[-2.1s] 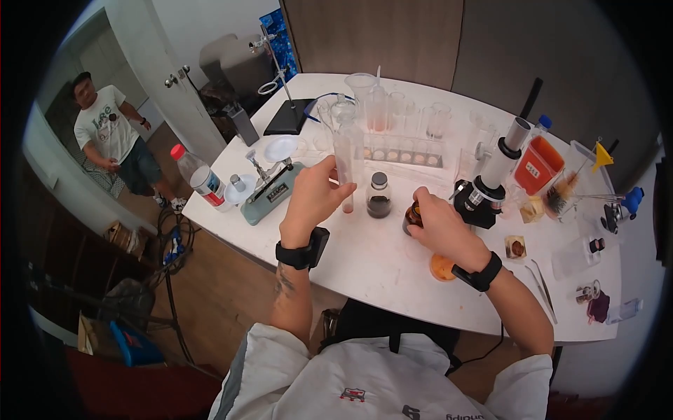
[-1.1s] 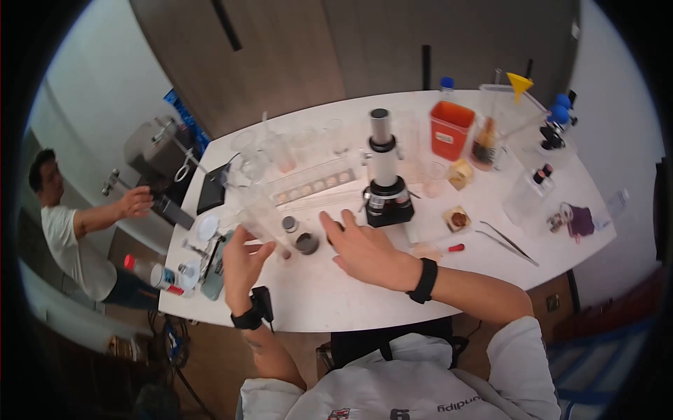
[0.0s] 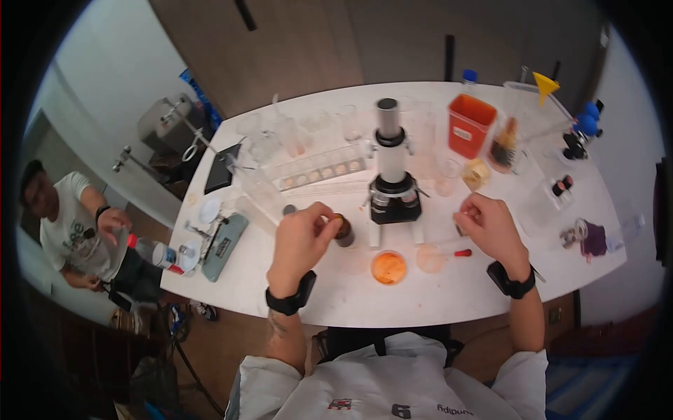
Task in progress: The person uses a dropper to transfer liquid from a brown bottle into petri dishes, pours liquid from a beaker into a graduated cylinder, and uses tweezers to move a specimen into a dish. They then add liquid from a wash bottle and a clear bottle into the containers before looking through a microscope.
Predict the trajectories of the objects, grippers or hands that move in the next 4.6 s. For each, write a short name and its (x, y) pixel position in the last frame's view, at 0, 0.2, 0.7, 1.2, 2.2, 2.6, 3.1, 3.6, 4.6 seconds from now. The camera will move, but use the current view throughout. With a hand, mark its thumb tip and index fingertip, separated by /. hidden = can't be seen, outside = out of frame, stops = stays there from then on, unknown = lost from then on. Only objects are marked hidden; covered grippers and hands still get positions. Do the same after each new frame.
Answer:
left hand: (337, 222)/(330, 221) (335, 222)/(330, 223) (339, 224)/(334, 221) (340, 224)/(338, 224) (333, 208)/(330, 210) (329, 208)/(329, 209) (323, 214)/(322, 215) (327, 231)/(324, 230) (324, 233)/(320, 232)
right hand: (459, 217)/(467, 215) (457, 208)/(463, 212) (458, 197)/(461, 200) (461, 194)/(464, 192) (464, 190)/(463, 190) (489, 189)/(483, 191) (460, 186)/(460, 186) (468, 262)/(466, 244) (421, 227)/(417, 198)

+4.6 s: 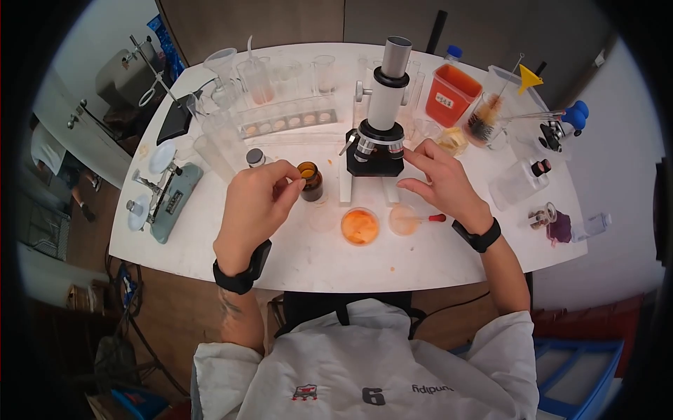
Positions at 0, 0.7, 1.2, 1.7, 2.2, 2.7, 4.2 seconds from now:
glass slide with orange stain: hidden (390, 162) (391, 199) (398, 228) (405, 225) stops
metal tweezers: (496, 233) (496, 233) (496, 233) (496, 233) (496, 233) (496, 233) (496, 194)
left hand: (296, 182)/(291, 180) (295, 183)/(290, 181) (317, 223)/(313, 210) (333, 235)/(332, 214) (324, 224)/(322, 204) (327, 225)/(323, 205) (306, 218)/(302, 199)
right hand: (402, 184)/(400, 153) (400, 180)/(399, 165) (413, 205)/(411, 198) (420, 230)/(419, 228) (434, 231)/(429, 223) (433, 233)/(429, 223) (491, 215)/(495, 206)

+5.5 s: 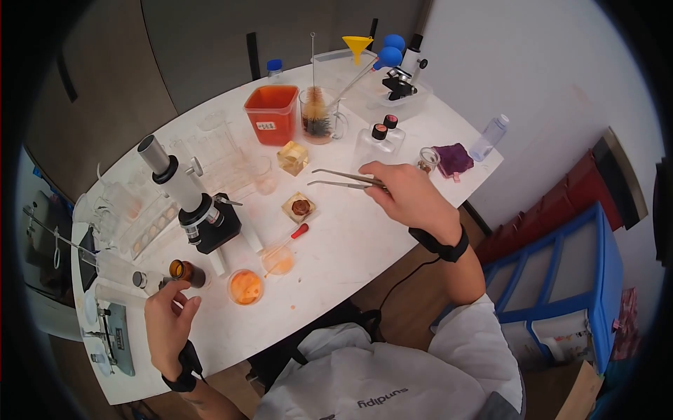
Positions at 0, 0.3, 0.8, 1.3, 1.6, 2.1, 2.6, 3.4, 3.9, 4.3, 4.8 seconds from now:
metal tweezers: (350, 180) (450, 148) (450, 161) (447, 159) (443, 158) (448, 154) (445, 163) (287, 213) (301, 236) stops
small reddish-brown dried specimen: hidden hidden hidden hidden hidden (431, 157) (410, 160) (259, 226) (280, 252) stops
left hand: (195, 304)/(186, 290) (194, 293)/(188, 282) (225, 287)/(217, 282) (229, 288)/(222, 280) (231, 287)/(224, 279) (227, 288)/(220, 280) (224, 292)/(215, 285) (199, 312)/(188, 306) stops
right hand: (373, 188)/(367, 177) (465, 162)/(464, 155) (465, 167)/(467, 169) (464, 166)/(463, 166) (464, 163)/(461, 161) (465, 161)/(468, 160) (463, 171)/(463, 166) (304, 212)/(307, 215) (319, 231)/(322, 234) stops

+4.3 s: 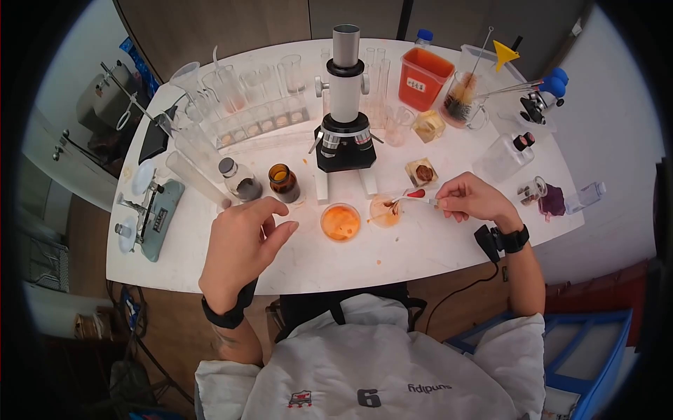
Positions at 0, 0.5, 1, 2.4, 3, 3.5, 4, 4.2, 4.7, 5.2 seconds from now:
metal tweezers: (422, 201) (420, 200) (415, 195) (414, 202) (423, 203) (428, 211) (483, 195) (562, 192) (557, 200) (582, 179)
small reddish-brown dried specimen: (391, 206) (389, 207) (376, 198) (381, 212) (393, 214) (395, 213) (448, 183) (541, 166) (540, 187) hidden
left hand: (290, 227)/(280, 217) (290, 222)/(280, 214) (273, 155)/(267, 164) (189, 147)/(237, 149) (193, 143)/(241, 145) (199, 139)/(244, 145) (206, 138)/(241, 147) (216, 139)/(251, 152) (218, 144)/(251, 159) (222, 143)/(256, 161)
right hand: (438, 205)/(437, 209) (437, 206)/(435, 210) (429, 201)/(427, 198) (434, 207)/(429, 199) (441, 208)/(437, 199) (448, 218)/(445, 208) (501, 206)/(500, 199) (567, 205)/(568, 201) (568, 211)/(569, 210) (589, 197)/(593, 193)

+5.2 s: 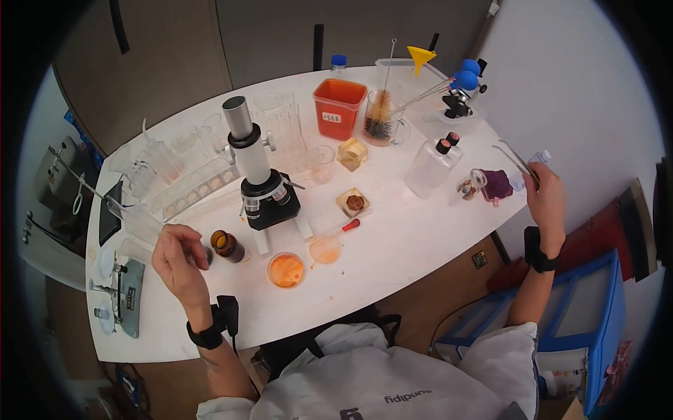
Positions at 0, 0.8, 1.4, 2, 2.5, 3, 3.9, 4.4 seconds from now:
metal tweezers: (516, 160) (370, 200) (370, 202) (353, 198) stops
left hand: (161, 230)/(193, 238) (160, 245)/(192, 256) (166, 242)/(193, 253) (205, 232)/(207, 228) (210, 206)/(208, 211) (210, 204)/(208, 198) (192, 212)/(192, 203) (186, 214)/(181, 205)
right hand: (528, 174)/(531, 168) (384, 211)/(385, 205) (381, 215)/(379, 199) (346, 171)/(342, 159) (306, 147)/(305, 147) (300, 146)/(298, 142) (339, 163)/(347, 154) (347, 225)/(345, 215)

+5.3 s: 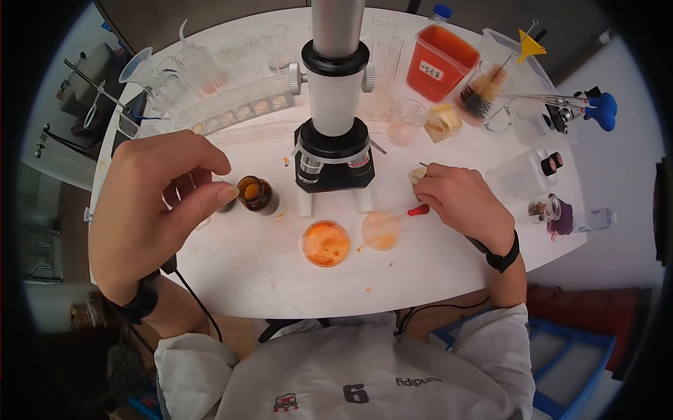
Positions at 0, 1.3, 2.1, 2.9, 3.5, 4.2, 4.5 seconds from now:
thin clear stirring rod: (402, 204) (467, 179) (523, 116) (447, 100) (434, 109) hidden hidden
left hand: (225, 195)/(215, 178) (211, 193)/(199, 172) (182, 182)/(171, 161) (174, 193)/(161, 168) (180, 197)/(171, 169) (215, 222)/(216, 213) (225, 225)/(221, 203)
right hand: (428, 201)/(426, 196) (470, 192)/(471, 190) (538, 133)/(536, 130) (441, 92)/(459, 91) (451, 104)/(459, 95) (421, 216)/(419, 207) (419, 212)/(421, 205)

